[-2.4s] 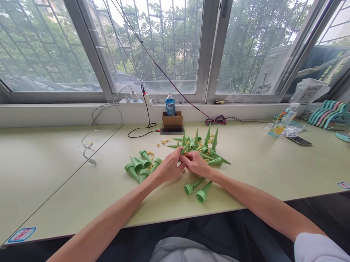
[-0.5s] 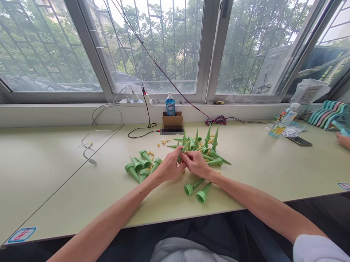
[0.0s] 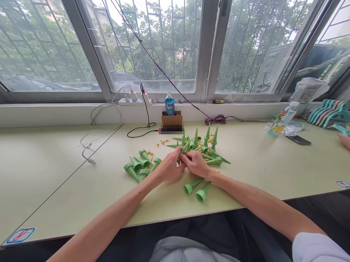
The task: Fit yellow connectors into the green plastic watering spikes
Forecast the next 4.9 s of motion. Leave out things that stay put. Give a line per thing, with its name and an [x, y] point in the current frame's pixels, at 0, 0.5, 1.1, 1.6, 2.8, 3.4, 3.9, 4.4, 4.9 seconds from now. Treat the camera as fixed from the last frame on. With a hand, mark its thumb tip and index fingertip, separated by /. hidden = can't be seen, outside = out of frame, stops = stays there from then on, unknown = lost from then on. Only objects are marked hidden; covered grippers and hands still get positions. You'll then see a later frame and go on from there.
green plastic watering spike: [185, 148] [186, 149] [185, 149] [180, 148] [178, 146] [169, 143] [169, 143] [169, 141] [171, 143]
small yellow connector: hidden hidden hidden hidden hidden hidden [183, 169] [183, 169] [178, 163]
left hand: [184, 163]/[186, 152] [184, 164]/[186, 154] [183, 164]/[186, 153] [184, 157]/[183, 150] [188, 151]/[184, 148] [181, 147]/[174, 142] [180, 145]/[174, 143] [173, 143]/[173, 145] [175, 144]/[175, 147]
right hand: [179, 155]/[183, 166] [177, 155]/[182, 166] [179, 155]/[182, 166] [181, 151]/[185, 164] [166, 191]/[158, 188] [179, 164]/[173, 165] [188, 150]/[184, 150] [179, 165]/[178, 166] [180, 166]/[177, 168]

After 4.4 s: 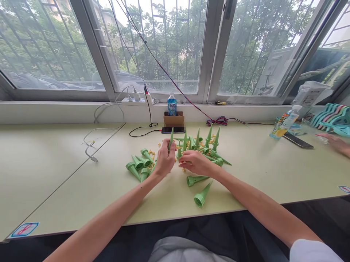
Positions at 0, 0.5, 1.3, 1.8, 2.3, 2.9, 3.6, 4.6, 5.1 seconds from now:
small yellow connector: [184, 170] [180, 164] [183, 147] stops
left hand: [175, 143]/[175, 145] [177, 144]/[177, 147] [177, 144]/[176, 147] [178, 146]/[178, 148] [178, 147]/[178, 148] stops
right hand: [180, 165]/[180, 166] [181, 166]/[178, 168] [186, 151]/[183, 149] [186, 150]/[183, 148] [186, 150]/[183, 151] [185, 152]/[181, 151] [185, 151]/[182, 152] [186, 151]/[183, 151] [185, 151]/[184, 155]

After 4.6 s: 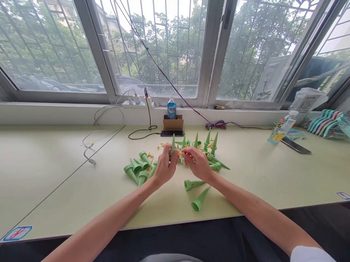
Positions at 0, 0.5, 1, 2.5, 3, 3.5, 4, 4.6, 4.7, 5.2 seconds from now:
right hand: [184, 155]/[181, 154] [184, 154]/[183, 159] [182, 157]/[184, 162] [183, 155]/[185, 163] [184, 157]/[181, 158] [182, 158]/[183, 160] [182, 157]/[185, 163] [183, 157]/[185, 163] [183, 157]/[186, 164] [182, 157]/[181, 157]

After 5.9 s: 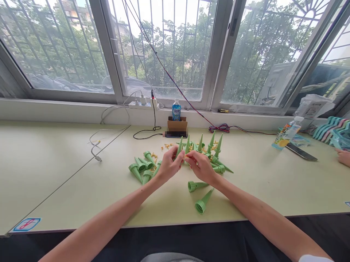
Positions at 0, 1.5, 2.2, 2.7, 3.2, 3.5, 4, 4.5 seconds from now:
green plastic watering spike: [179, 148] [179, 149] [180, 150] [185, 160] [187, 158] [188, 162] stops
small yellow connector: [185, 156] [185, 156] [186, 156] hidden hidden hidden [191, 170] [189, 170]
left hand: [185, 152]/[181, 158] [185, 151]/[181, 157] [185, 151]/[183, 156] [189, 157]/[186, 168] [182, 151]/[186, 158] [179, 150]/[185, 156] [179, 151]/[184, 157] [179, 151]/[180, 147]
right hand: [186, 158]/[188, 162] [187, 158]/[187, 161] [187, 158]/[187, 162] [195, 152]/[192, 156] [197, 151]/[194, 156] [191, 152]/[193, 161] [190, 152]/[192, 161] [193, 151]/[193, 152]

